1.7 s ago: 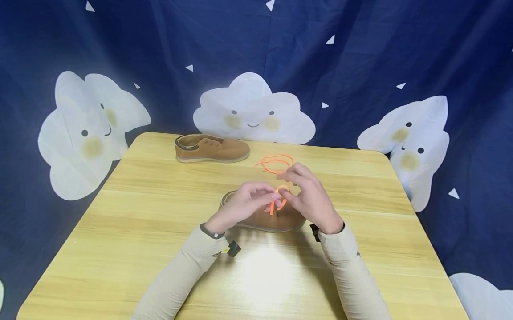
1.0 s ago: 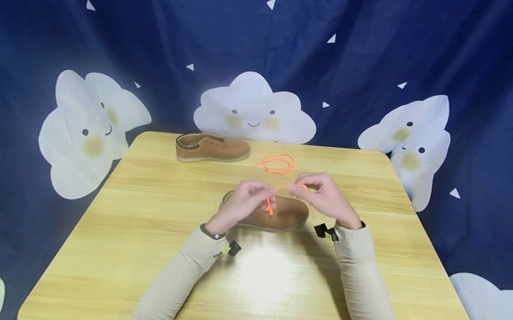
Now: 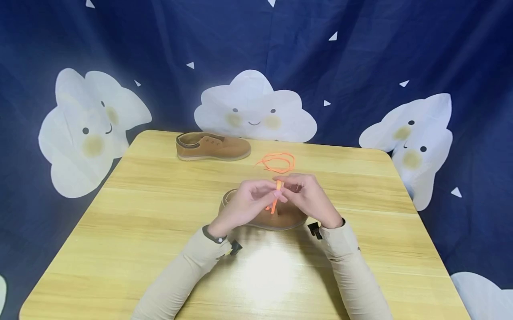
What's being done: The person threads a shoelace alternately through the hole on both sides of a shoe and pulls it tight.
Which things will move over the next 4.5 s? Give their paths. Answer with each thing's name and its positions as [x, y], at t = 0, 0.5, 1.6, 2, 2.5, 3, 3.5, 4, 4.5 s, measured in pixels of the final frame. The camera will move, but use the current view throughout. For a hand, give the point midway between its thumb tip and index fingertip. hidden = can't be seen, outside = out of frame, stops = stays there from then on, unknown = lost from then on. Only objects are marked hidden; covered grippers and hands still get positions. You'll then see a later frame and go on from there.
left hand: [282, 195] [283, 198] [261, 195] stops

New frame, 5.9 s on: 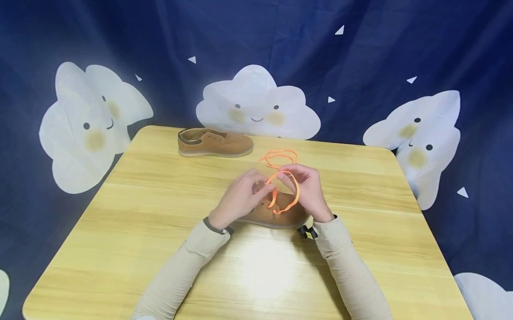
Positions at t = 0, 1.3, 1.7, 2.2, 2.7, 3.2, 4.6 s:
left hand: [271, 187] [263, 196] [263, 195] [262, 196] [264, 196] [268, 200] [266, 210]
right hand: [277, 173] [274, 183] [274, 181] [273, 182] [269, 182] [272, 185] [281, 213]

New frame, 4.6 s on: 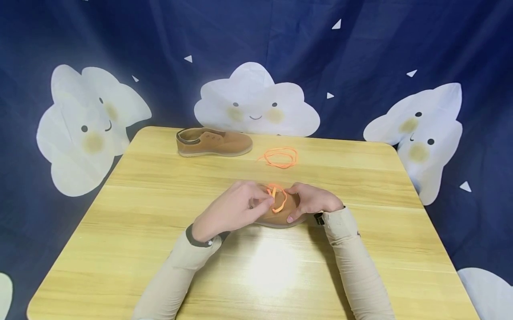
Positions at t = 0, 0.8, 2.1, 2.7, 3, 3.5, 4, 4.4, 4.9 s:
orange shoelace: [276, 196] [269, 198] [266, 196] [268, 197] [267, 196] [258, 208] [262, 202] [272, 192] [274, 196]
left hand: [265, 210] [263, 230] [244, 226] [241, 227] [242, 229] [247, 245] [253, 219] [254, 188] [260, 204]
right hand: [281, 212] [281, 213] [278, 194] [278, 207] [280, 204] [255, 208] [259, 214] [280, 179] [270, 187]

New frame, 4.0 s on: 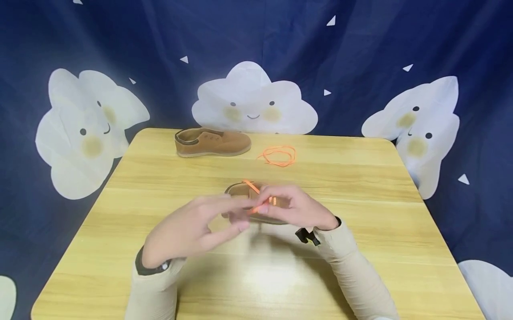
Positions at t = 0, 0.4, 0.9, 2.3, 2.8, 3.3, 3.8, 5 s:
orange shoelace: [259, 200] [270, 190] [272, 194] [270, 201] [271, 201] [271, 193] [272, 194] [263, 199]
left hand: [250, 216] [252, 186] [259, 202] [257, 203] [259, 204] [253, 207] [254, 209] [222, 258]
right hand: [256, 212] [277, 177] [268, 185] [269, 202] [262, 195] [275, 188] [286, 209] [286, 210]

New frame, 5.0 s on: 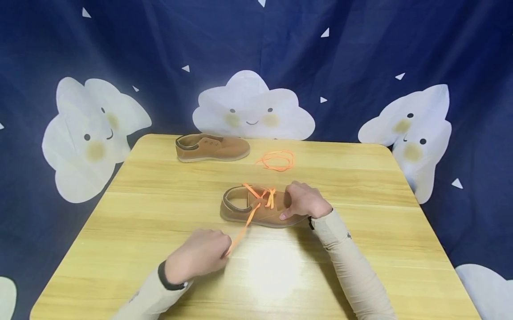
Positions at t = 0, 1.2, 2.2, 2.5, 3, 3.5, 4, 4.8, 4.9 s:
left hand: [220, 259] [249, 233] [249, 221] [244, 225] [244, 225] [218, 193] [232, 183] [222, 162] [225, 162]
right hand: [283, 213] [259, 203] [268, 198] [263, 188] [283, 211] [282, 213] [282, 213] [281, 212] [277, 207]

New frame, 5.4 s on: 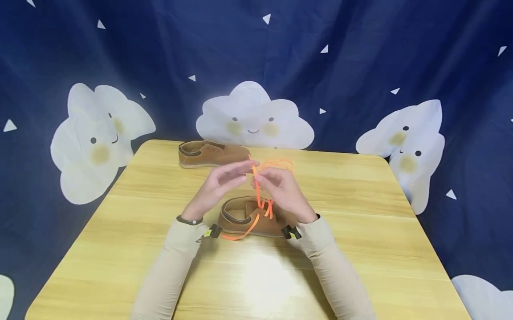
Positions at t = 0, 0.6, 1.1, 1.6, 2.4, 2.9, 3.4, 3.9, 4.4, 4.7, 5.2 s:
orange shoelace: [260, 203] [265, 206] [263, 213] [260, 212] [261, 208] [258, 205] [260, 205] [260, 208] [260, 206] stops
left hand: [247, 168] [257, 199] [255, 196] [257, 196] [255, 192] [249, 173] [231, 160] [257, 191] [246, 191] [243, 191] [256, 224]
right hand: [252, 180] [267, 179] [262, 206] [259, 205] [278, 206] [279, 215] stops

